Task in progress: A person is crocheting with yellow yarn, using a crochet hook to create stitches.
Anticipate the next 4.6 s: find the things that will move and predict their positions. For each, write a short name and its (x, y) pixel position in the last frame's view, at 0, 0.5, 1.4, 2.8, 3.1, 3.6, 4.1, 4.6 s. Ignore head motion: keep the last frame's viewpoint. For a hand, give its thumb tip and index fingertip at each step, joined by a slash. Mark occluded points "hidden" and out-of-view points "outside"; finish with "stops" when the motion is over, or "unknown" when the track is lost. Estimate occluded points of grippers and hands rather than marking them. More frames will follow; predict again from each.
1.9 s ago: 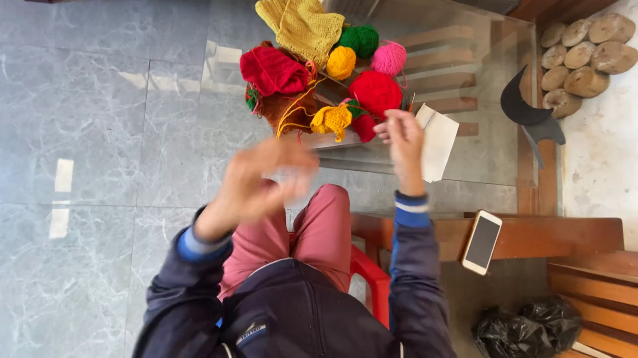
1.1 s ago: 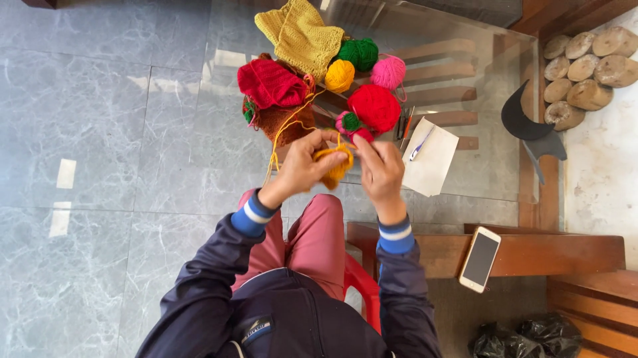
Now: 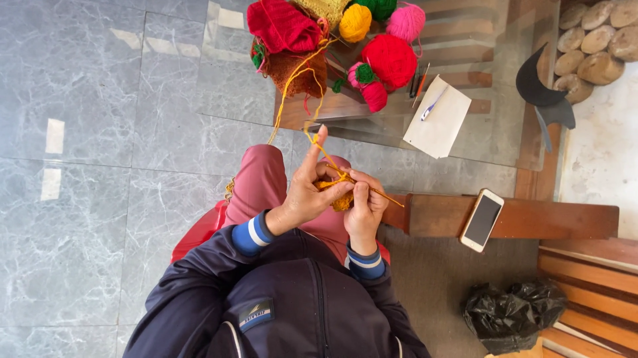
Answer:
yellow crochet piece: (340, 195) (358, 202) (336, 180) (362, 221) (353, 223) (331, 249) (329, 231) (328, 199)
orange crochet hook: (377, 191) (359, 191) (331, 161) (400, 212) (394, 208) (410, 240) (404, 205) (370, 210)
left hand: (349, 183)/(321, 131) (335, 180)/(336, 174) (310, 153)/(310, 151) (349, 180)/(325, 123) (297, 169)/(292, 152) (325, 223)/(357, 165) (326, 184)/(301, 184) (334, 196)/(308, 127)
right hand: (361, 182)/(352, 174) (345, 211)/(368, 172) (477, 216)/(473, 217) (406, 212)/(396, 206) (404, 210)/(393, 205) (394, 246)/(387, 245) (395, 207)/(386, 206) (362, 194)/(360, 190)

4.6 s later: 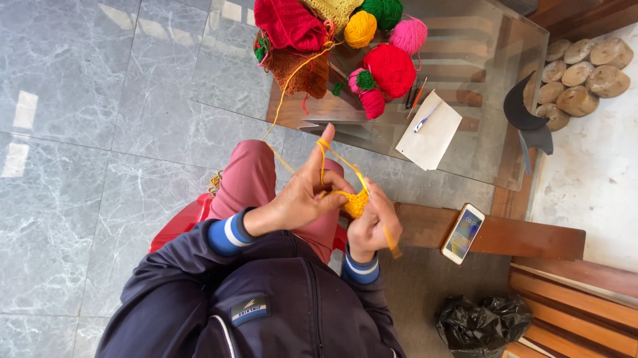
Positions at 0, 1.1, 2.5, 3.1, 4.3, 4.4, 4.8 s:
yellow crochet piece: (355, 204) (332, 202) (342, 209) (341, 207) (335, 196) (340, 209) (338, 206)
orange crochet hook: (380, 218) (389, 213) (384, 220) (383, 226) (361, 210) (368, 212) (381, 229)
left hand: (346, 200)/(326, 129) (334, 200)/(343, 142) (351, 207)/(355, 157) (350, 202)/(347, 140) (354, 203)/(355, 152) (352, 203)/(351, 146) (346, 194)/(354, 155)
right hand: (373, 201)/(371, 196) (387, 206)/(376, 201) (376, 208)/(366, 205) (377, 222)/(367, 208) (352, 207)/(356, 200) (358, 209)/(357, 195) (381, 227)/(373, 213)

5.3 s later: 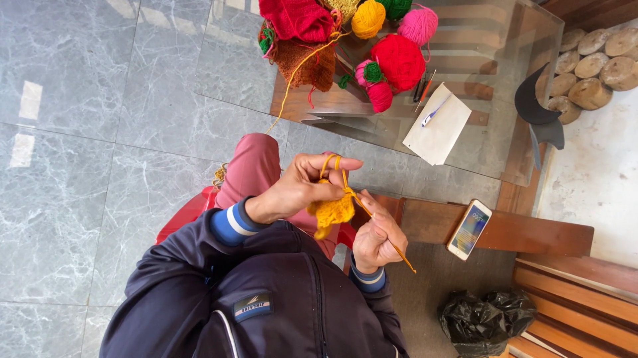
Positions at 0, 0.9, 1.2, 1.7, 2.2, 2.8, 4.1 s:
yellow crochet piece: (333, 211) (346, 215) (341, 213) (335, 206) (342, 205) (327, 216) (363, 211)
orange crochet hook: (383, 233) (379, 221) (365, 216) (359, 201) (376, 232) (385, 240) (403, 199)
left hand: (344, 191)/(358, 160) (354, 201)/(359, 157) (352, 198)/(346, 141) (345, 194)/(349, 145) (345, 187)/(349, 146) (341, 192)/(355, 159) (338, 169)/(310, 170)
right hand: (384, 231)/(378, 218) (369, 215)/(364, 203) (357, 214)/(360, 202) (354, 194)/(353, 190) (370, 221)/(365, 206) (389, 242)/(381, 227) (412, 196)/(402, 201)

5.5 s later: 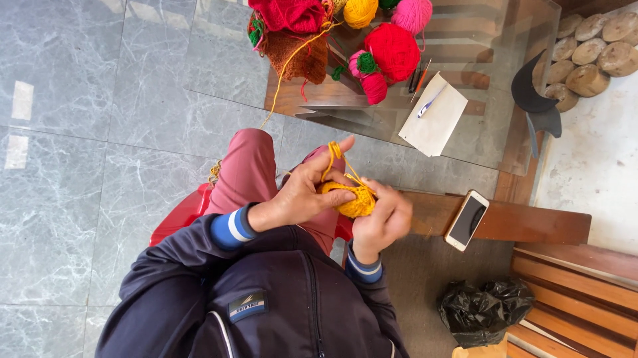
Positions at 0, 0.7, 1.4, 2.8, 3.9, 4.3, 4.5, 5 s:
yellow crochet piece: (353, 201) (338, 203) (340, 198) (352, 203) (335, 202) (330, 209) stops
orange crochet hook: (367, 189) (392, 193) (361, 205) (383, 192) (388, 220) (397, 209) (371, 199) (394, 203)
left hand: (350, 199)/(348, 140) (342, 195)/(354, 156) (349, 194)/(350, 147) (332, 202)/(345, 116) (346, 199)/(335, 120) (340, 199)/(346, 129) (338, 199)/(347, 131) (343, 197)/(347, 130)
right hand: (390, 189)/(373, 189) (404, 193)/(394, 192) (357, 204)/(357, 199) (393, 192)/(378, 190) (390, 221)/(380, 209) (404, 209)/(393, 205) (403, 208)/(390, 204) (404, 207)/(387, 201)

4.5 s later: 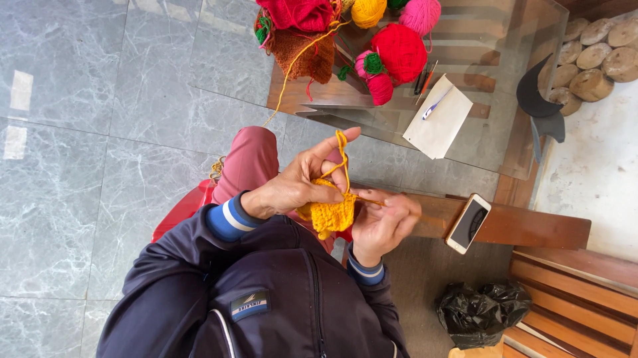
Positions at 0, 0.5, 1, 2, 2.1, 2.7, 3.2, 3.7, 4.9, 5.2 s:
yellow crochet piece: (332, 213) (335, 211) (353, 194) (347, 205) (345, 205) (343, 198) (342, 201) (330, 214) (311, 217) (309, 218)
orange crochet hook: (375, 202) (398, 206) (399, 193) (381, 218) (380, 218) (365, 194) (391, 220) (393, 236) (391, 229) (397, 215)
left hand: (343, 202)/(353, 132) (348, 199)/(353, 132) (343, 169)/(348, 122) (363, 200)/(340, 120) (362, 200)/(340, 121) (359, 200)/(344, 122) (353, 193)/(349, 119) (346, 199)/(360, 138) (336, 205)/(365, 166) (331, 207)/(365, 176)
right hand: (407, 211)/(394, 207) (408, 210)/(391, 204) (402, 191)/(393, 192) (378, 210)/(371, 201) (373, 207)/(368, 200) (362, 194)/(363, 189) (394, 223)/(382, 206) (397, 240)/(385, 221) (388, 236)/(377, 221) (408, 218)/(387, 212)

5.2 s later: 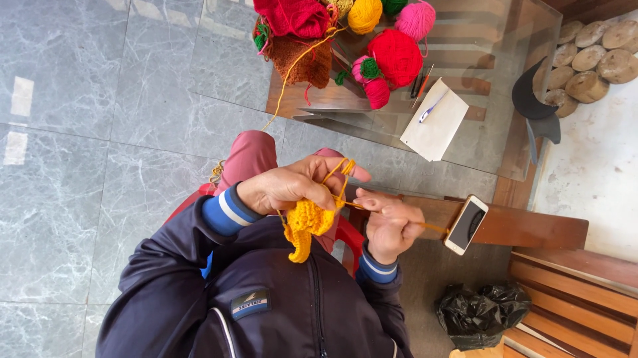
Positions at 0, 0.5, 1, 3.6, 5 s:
yellow crochet piece: (309, 220) (325, 216) (315, 220) (389, 287) (351, 330)
orange crochet hook: (396, 217) (394, 203) (392, 213) (437, 274) (394, 309)
left hand: (331, 210)/(364, 178) (345, 213)/(363, 154) (334, 212)/(369, 171) (287, 136)/(313, 89) (344, 298)/(332, 294)
right hand: (407, 219)/(386, 213) (403, 204)/(389, 199) (401, 217)/(388, 210) (444, 268)/(429, 267) (397, 311)/(379, 306)

